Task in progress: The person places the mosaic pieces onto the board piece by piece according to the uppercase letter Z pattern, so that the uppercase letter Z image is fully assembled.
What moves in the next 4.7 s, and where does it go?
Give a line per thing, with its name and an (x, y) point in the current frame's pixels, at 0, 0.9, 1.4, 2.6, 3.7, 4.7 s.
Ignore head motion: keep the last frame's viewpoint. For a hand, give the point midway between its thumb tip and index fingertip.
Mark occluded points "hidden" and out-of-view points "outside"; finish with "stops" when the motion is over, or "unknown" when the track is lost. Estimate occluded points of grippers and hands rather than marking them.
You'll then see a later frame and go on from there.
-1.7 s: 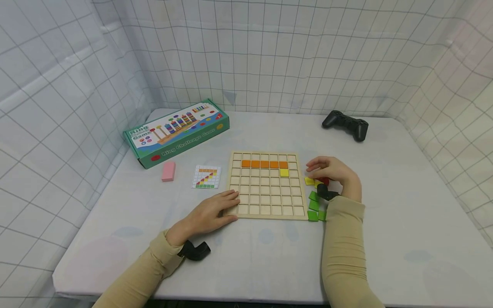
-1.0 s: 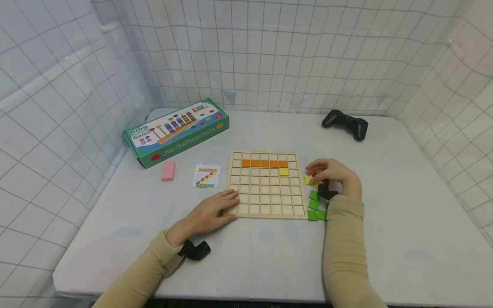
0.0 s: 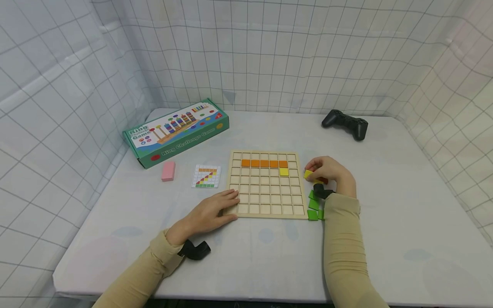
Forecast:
yellow square tile: (308, 174) (280, 168) (275, 178) stops
right hand: (298, 175) (275, 166) (269, 175) (307, 162) (310, 178) (307, 180)

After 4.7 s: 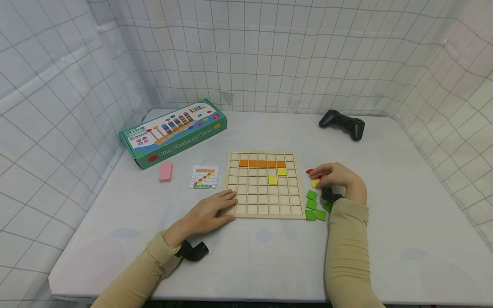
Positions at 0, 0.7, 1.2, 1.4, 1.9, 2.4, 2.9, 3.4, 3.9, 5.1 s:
yellow square tile: (315, 182) (308, 177) (307, 175) (309, 177) (284, 169) (263, 183) (263, 189) stops
right hand: (305, 180) (298, 176) (298, 174) (297, 172) (278, 164) (259, 179) (258, 184) (261, 175) (286, 151) (295, 160)

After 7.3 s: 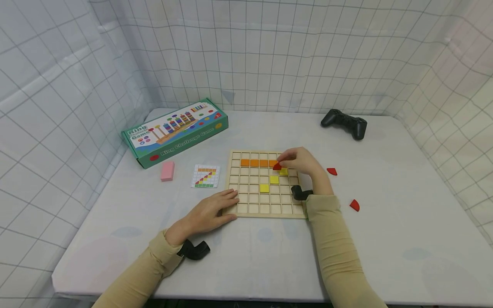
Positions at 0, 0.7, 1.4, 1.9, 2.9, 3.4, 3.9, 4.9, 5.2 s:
red quarter-circle tile: (314, 166) (314, 166) (314, 166) (314, 166) (314, 163) (314, 164) (308, 162) (268, 171) (264, 178)
right hand: (271, 162) (267, 167) (286, 154) (299, 153) (304, 161) (304, 164) (298, 160) (261, 168) (257, 175)

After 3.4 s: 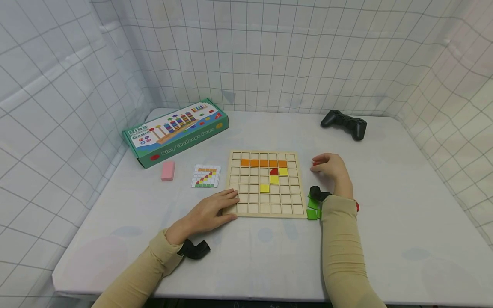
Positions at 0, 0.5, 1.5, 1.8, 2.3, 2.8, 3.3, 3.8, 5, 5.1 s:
red quarter-circle tile: (314, 164) (308, 163) (268, 171) (264, 178) stops
right hand: (304, 164) (298, 161) (261, 168) (258, 175) (263, 167) (291, 152) (314, 149) (323, 155) (323, 167) (323, 167)

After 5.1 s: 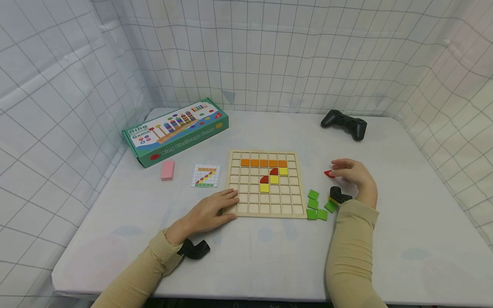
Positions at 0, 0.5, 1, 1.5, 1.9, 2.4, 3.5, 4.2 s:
red quarter-circle tile: (329, 174) (328, 172) (313, 163) (276, 169) (258, 182) (254, 188) stops
right hand: (323, 167) (321, 171) (303, 164) (270, 170) (252, 179) (247, 185) (312, 168) (324, 192)

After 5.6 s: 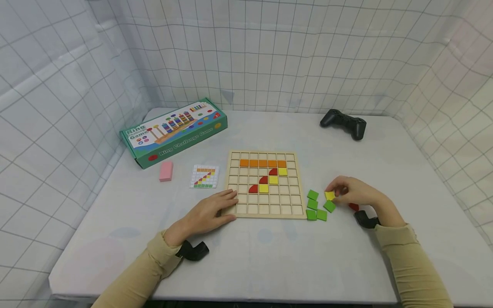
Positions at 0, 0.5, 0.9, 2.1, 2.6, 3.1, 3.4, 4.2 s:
yellow square tile: (330, 195) (321, 185) (286, 190) (252, 198) stops
right hand: (322, 196) (313, 186) (278, 189) (263, 187) (319, 182) (337, 184) (340, 190) (344, 199)

